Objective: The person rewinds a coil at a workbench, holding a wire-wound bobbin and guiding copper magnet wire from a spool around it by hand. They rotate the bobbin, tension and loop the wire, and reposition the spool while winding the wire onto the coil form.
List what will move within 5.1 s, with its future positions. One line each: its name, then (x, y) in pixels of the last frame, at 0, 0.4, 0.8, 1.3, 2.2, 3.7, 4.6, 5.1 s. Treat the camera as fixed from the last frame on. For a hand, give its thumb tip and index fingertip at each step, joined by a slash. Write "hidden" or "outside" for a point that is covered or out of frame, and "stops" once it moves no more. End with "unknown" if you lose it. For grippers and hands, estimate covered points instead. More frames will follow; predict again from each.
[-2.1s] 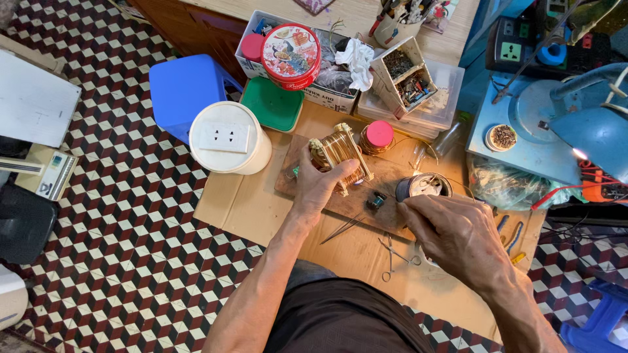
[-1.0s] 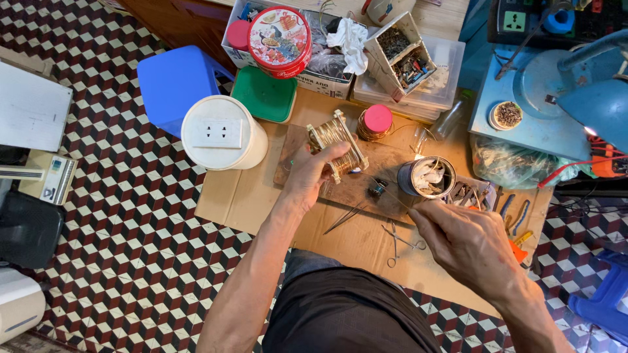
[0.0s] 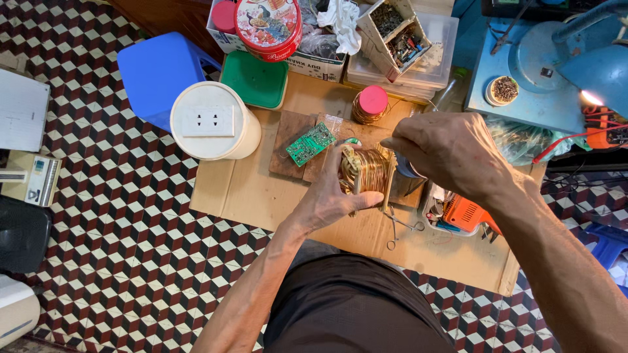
copper-wound cream bobbin: (367, 175) (372, 190) (375, 192) (380, 204) (350, 164) (353, 176) (356, 176) (334, 129)
loose strand of copper wire: (381, 147) (377, 154) (381, 156) (387, 173) (385, 163) (368, 151) (370, 154) (363, 141)
left hand: (378, 199)/(358, 146) (377, 221)/(366, 164) (383, 224)/(371, 169) (384, 244)/(377, 172) (348, 157)/(355, 144) (365, 192)/(352, 157) (363, 191)/(356, 156) (333, 124)/(336, 113)
right hand: (389, 141)/(405, 148) (390, 151)/(401, 152) (392, 153)/(403, 154) (396, 170)/(397, 173) (385, 167)/(372, 168) (372, 149)/(377, 143) (375, 150)/(374, 155) (368, 144)/(364, 140)

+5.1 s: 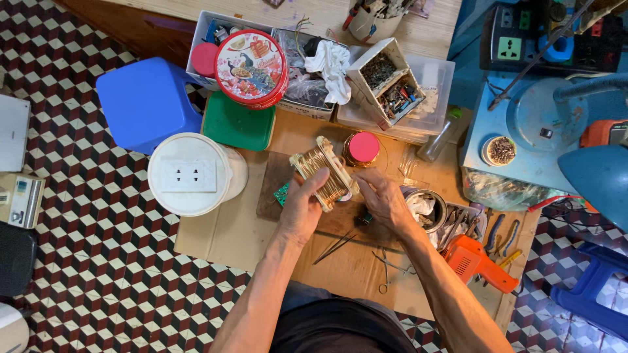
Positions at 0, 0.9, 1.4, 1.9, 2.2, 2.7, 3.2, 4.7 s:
copper-wound cream bobbin: (324, 174) (254, 159) (298, 158) (309, 164) (323, 177) (328, 202) (326, 211) (295, 203)
loose strand of copper wire: (355, 177) (312, 197) (335, 207) (347, 214) (354, 221) (345, 187) (342, 193) (390, 183)
left hand: (323, 171)/(326, 155) (228, 150)/(243, 134) (280, 141)/(293, 134) (300, 148)/(311, 138) (335, 177)/(316, 152) (340, 219)/(327, 176) (338, 230)/(322, 183) (291, 205)/(295, 182)
right hand: (360, 182)/(356, 176) (327, 213)/(320, 197) (347, 219)/(341, 208) (353, 224)/(347, 214) (367, 224)/(365, 219) (352, 192)/(354, 183) (349, 197)/(350, 188) (399, 190)/(396, 179)

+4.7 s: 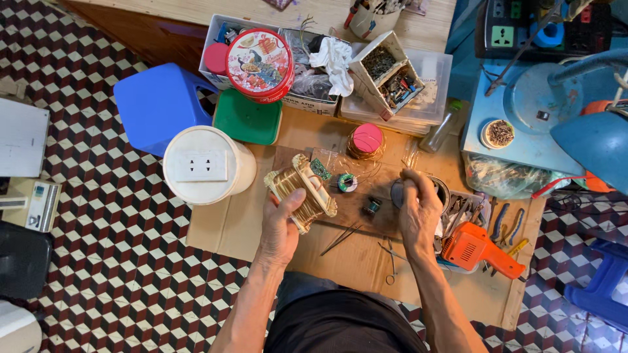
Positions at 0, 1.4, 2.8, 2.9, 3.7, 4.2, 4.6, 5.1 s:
copper-wound cream bobbin: (302, 192) outside outside outside outside outside outside outside
loose strand of copper wire: (394, 175) (568, 242) (174, 284) (197, 279) outside outside outside outside
left hand: (299, 193)/(302, 173) outside outside outside outside outside outside outside/(115, 336)
right hand: (403, 181)/(400, 171) outside/(546, 146) (309, 187)/(292, 186) (342, 176)/(319, 176) (377, 165)/(366, 162) outside outside outside

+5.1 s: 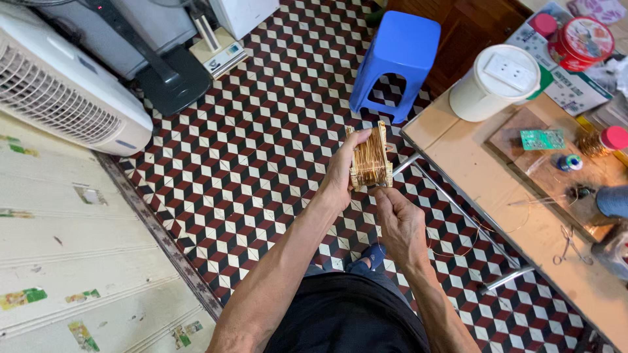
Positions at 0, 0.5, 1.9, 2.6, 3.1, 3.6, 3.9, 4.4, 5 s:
copper-wound cream bobbin: (369, 157) (406, 176) (429, 183) (433, 199) (448, 208) (469, 161) (473, 194) (511, 181) (544, 156)
loose strand of copper wire: (377, 188) (417, 209) (446, 191) (460, 194) (477, 190) (468, 205) (505, 179) (526, 187) (586, 142)
left hand: (364, 134)/(379, 141) (420, 163)/(407, 154) (422, 157)/(435, 157) (441, 187)/(432, 161) (450, 178)/(461, 173) (481, 141)/(459, 116) (486, 178)/(480, 159) (518, 152)/(517, 152) (568, 135)/(567, 125)
right hand: (380, 193)/(370, 192) (425, 212)/(415, 218) (432, 194)/(423, 186) (463, 200)/(464, 201) (467, 192)/(457, 193) (470, 214)/(455, 219) (512, 187)/(513, 182) (522, 183)/(504, 181) (589, 152)/(595, 166)

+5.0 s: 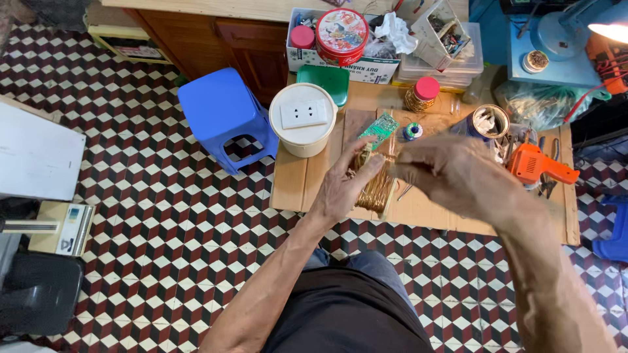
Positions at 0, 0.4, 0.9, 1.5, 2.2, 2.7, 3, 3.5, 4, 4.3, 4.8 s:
copper-wound cream bobbin: (375, 184) (388, 168) (399, 127) (388, 126) (397, 128) (388, 112) (395, 136) (400, 151) (403, 152) (407, 155) (398, 157)
loose strand of copper wire: (391, 165) (406, 137) (398, 163) (405, 149) (409, 127) (400, 144) (409, 129) (397, 128) (407, 130) (411, 132) (401, 131)
left hand: (376, 161)/(373, 138) (380, 143)/(386, 130) (394, 101)/(384, 92) (388, 107)/(376, 93) (384, 103)/(386, 101) (380, 92)/(367, 90) (395, 116)/(386, 106) (400, 127)/(388, 117) (410, 164)/(389, 137) (399, 155)/(392, 152) (383, 143)/(384, 150)
right hand: (398, 177)/(413, 180) (408, 138)/(401, 140) (405, 176)/(404, 178) (411, 154)/(413, 153) (397, 129)/(387, 127) (412, 152)/(409, 153) (414, 134)/(414, 125) (404, 123)/(395, 137) (415, 129)/(398, 136) (419, 130)/(401, 139) (409, 129)/(392, 133)

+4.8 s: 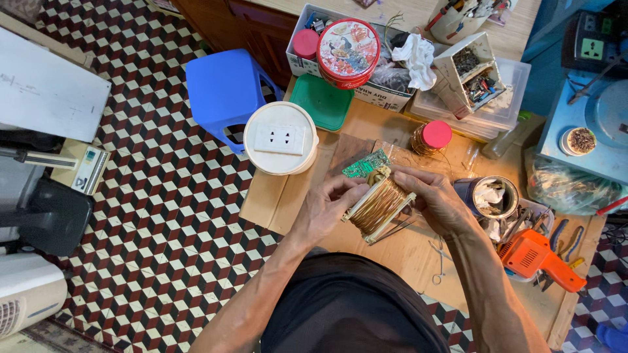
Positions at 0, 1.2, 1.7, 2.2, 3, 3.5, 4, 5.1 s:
copper-wound cream bobbin: (379, 205) (379, 180) (382, 161) (393, 168) (384, 197) (389, 154) (389, 134) (290, 76)
loose strand of copper wire: (394, 174) (392, 215) (375, 198) (395, 178) (401, 166) (409, 165) (412, 170) (349, 155)
left hand: (361, 191)/(364, 194) (363, 155)/(383, 160) (373, 137)/(368, 153) (401, 173)/(388, 145) (385, 180)/(383, 175) (368, 130)/(387, 134) (365, 114)/(387, 118) (249, 53)/(278, 43)
right hand: (400, 177)/(386, 171) (388, 192)/(380, 186) (378, 203)/(377, 205) (399, 197)/(395, 188) (407, 166)/(412, 164) (401, 165)/(392, 165) (411, 174)/(413, 170) (408, 160)/(408, 157)

